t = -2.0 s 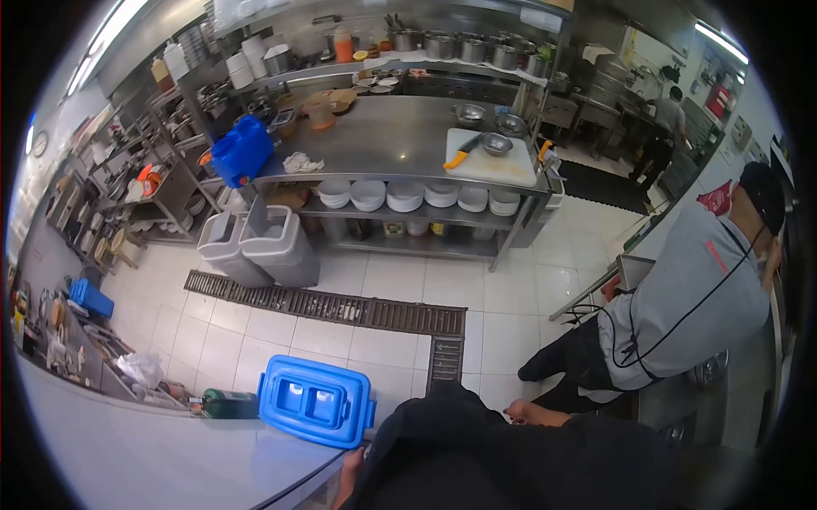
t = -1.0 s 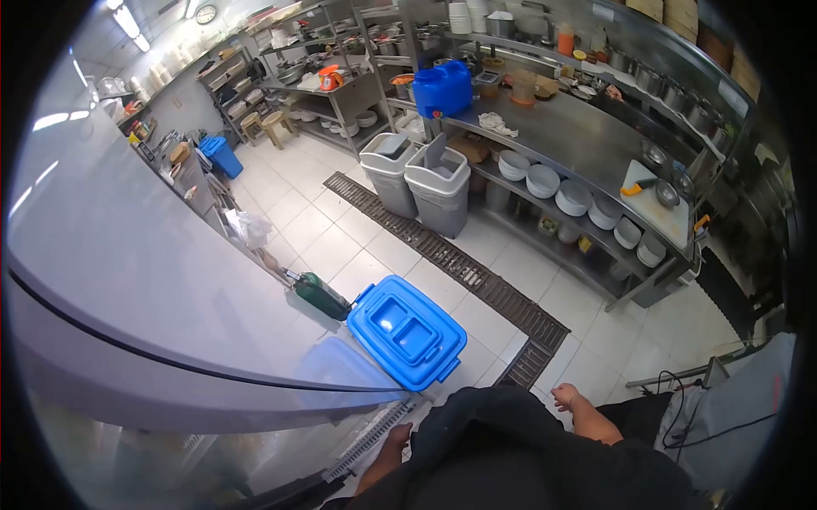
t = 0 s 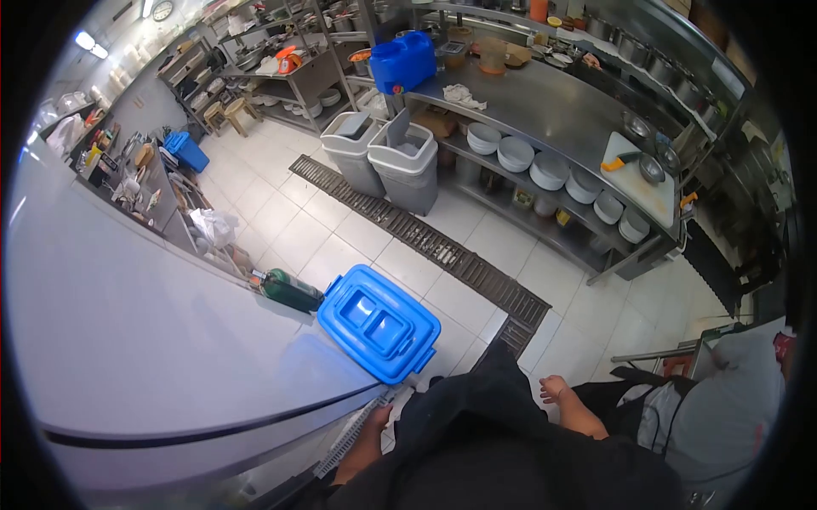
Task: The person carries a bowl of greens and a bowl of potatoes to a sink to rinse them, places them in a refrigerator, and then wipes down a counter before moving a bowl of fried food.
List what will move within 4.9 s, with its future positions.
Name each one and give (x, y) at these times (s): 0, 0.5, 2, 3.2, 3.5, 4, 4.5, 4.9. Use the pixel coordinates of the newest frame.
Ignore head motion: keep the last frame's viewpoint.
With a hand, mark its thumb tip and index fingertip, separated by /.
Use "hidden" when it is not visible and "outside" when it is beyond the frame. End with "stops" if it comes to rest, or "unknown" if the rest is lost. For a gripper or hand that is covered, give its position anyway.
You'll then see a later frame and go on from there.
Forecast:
left hand: (393, 403)/(390, 408) (439, 350)/(434, 355) (333, 209)/(333, 219) (235, 171)/(237, 178) (247, 119)/(247, 125) (237, 75)/(238, 80) (242, 72)/(243, 72) (242, 65)/(244, 65)
right hand: (539, 381)/(540, 383) (571, 306)/(571, 310) (421, 171)/(425, 174) (332, 129)/(335, 132) (318, 122)/(318, 126) (306, 96)/(307, 98) (250, 129)/(249, 133) (268, 85)/(270, 88)

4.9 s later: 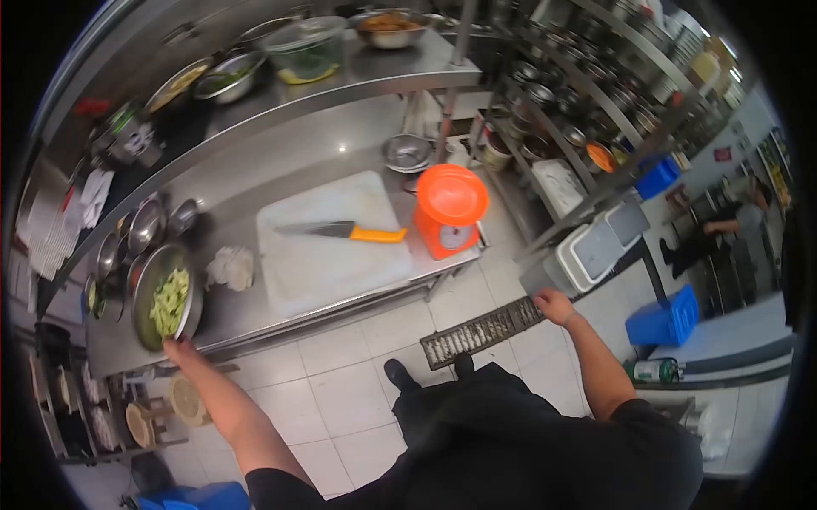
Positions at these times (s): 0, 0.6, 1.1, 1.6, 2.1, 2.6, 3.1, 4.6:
large steel mixing bowl: (167, 297) (345, 409) (572, 302) (616, 321) (644, 354) (632, 355) (625, 315) (648, 233)
chopped leafy greens: (170, 302) (350, 415) (561, 306) (615, 322) (646, 359) (627, 361) (620, 319) (638, 234)
left hand: (167, 332)/(168, 326) (357, 473)/(342, 470) (543, 330)/(538, 316) (252, 298)/(249, 302) (205, 288)/(199, 289) (272, 363)/(276, 367) (610, 291)/(608, 287) (644, 232)/(642, 227)
right hand: (536, 300)/(538, 300) (575, 372)/(574, 371) (614, 306)/(605, 303) (621, 355)/(620, 355) (647, 383)/(649, 380) (639, 387)/(639, 386) (630, 341)/(630, 339) (643, 236)/(635, 244)

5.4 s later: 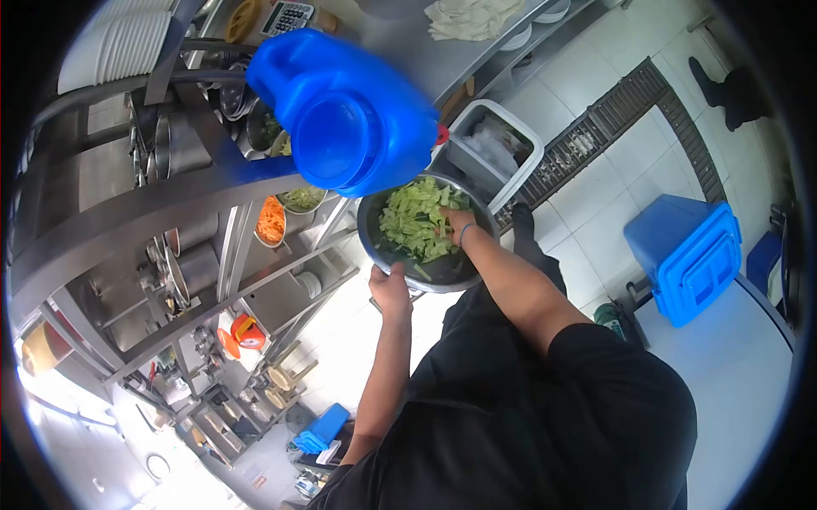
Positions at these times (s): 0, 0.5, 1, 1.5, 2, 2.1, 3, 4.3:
chopped leafy greens: (423, 219) (436, 207) (438, 218) (435, 210) (439, 206) (441, 204) (462, 223) (452, 221)
gray swing lid of a trash bin: (475, 163) (475, 163) (475, 163) (475, 163) (475, 163) (475, 163) (475, 161) (460, 172)
right hand: (440, 206)/(442, 207) (458, 181)/(473, 168) (431, 225)/(410, 202) (451, 205)/(444, 180) (458, 221)/(445, 203) (463, 214)/(457, 191) (460, 187)/(455, 180) (440, 266)/(431, 262)

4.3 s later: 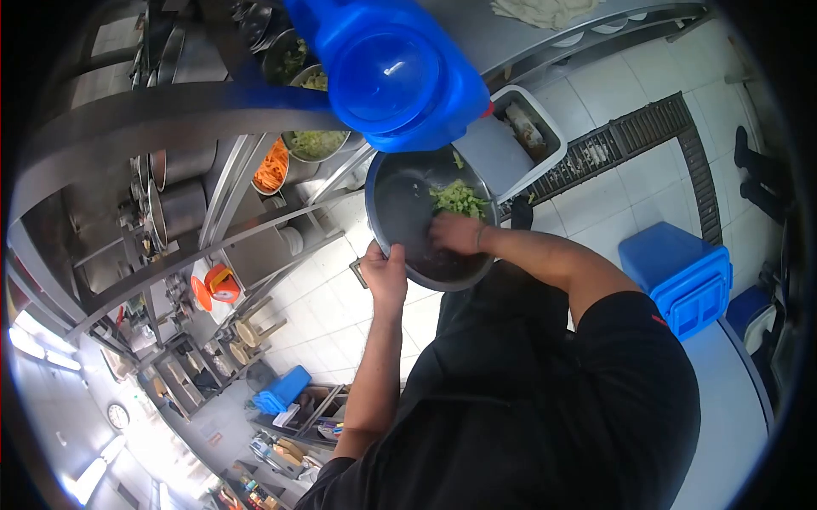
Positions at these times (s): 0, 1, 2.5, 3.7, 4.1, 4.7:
large steel mixing bowl: (431, 217) (422, 213) (407, 241) (630, 345) (679, 334) (738, 298)
chopped leafy greens: (458, 200) (464, 207) (479, 163) (479, 163) hidden hidden
gray swing lid of a trash bin: (493, 152) (495, 148) (499, 143) (482, 134) (482, 134) hidden
left hand: (398, 246)/(401, 241) (386, 240)/(387, 239) (361, 285)/(357, 274) (563, 331)/(559, 324) (655, 326)/(647, 318) (761, 247)/(753, 243)
right hand: (445, 244)/(436, 239) (475, 172)/(472, 166) (499, 192)/(493, 193) (632, 392)/(637, 386) (673, 383)/(676, 376) (733, 343)/(734, 339)

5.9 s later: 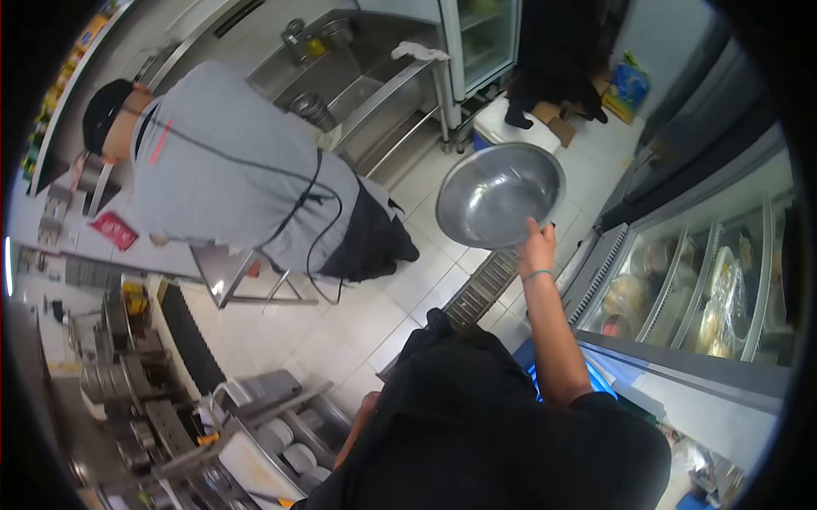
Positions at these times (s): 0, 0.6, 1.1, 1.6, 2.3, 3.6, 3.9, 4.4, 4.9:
large steel mixing bowl: (500, 195) (367, 50) (366, 78) (368, 91) (368, 91) hidden hidden hidden hidden
left hand: (382, 398)/(383, 395) (368, 320)/(367, 325) (393, 293)/(390, 303) (403, 291)/(398, 294) (415, 259)/(413, 261) unknown
right hand: (530, 219)/(531, 217) (379, 48)/(381, 51) (366, 71)/(366, 71) (379, 82)/(378, 82) (552, 253)/(555, 252) (474, 393)/(469, 394) (454, 431)/(452, 430) (420, 466)/(416, 464) (425, 464)/(422, 463)

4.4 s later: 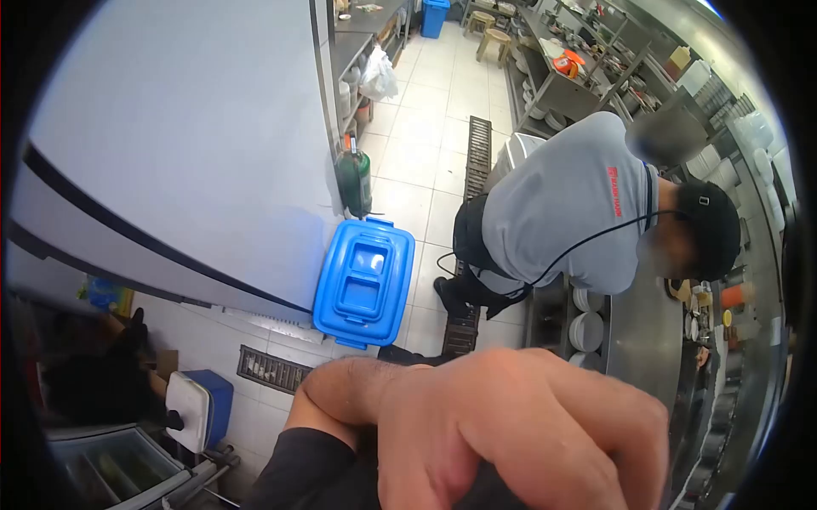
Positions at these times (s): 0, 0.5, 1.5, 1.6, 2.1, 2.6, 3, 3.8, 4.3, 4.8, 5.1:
left hand: outside (457, 388)/(526, 395) (514, 179)/(502, 184) (437, 230)/(430, 234) (413, 195)/(408, 197) (423, 158)/(423, 163) (448, 101)/(446, 104) (451, 55)/(449, 57) (470, 48)/(467, 50) (470, 33)/(466, 34) (510, 13)/(508, 14)
right hand: (500, 386)/(500, 387) (494, 383)/(497, 383) (519, 320)/(517, 324) (519, 311)/(517, 315) (521, 226)/(517, 231) (512, 217)/(514, 223) (518, 130)/(516, 136) (522, 61)/(523, 65) (548, 30)/(552, 30) (555, 37)/(560, 38) (570, 47)/(573, 48)

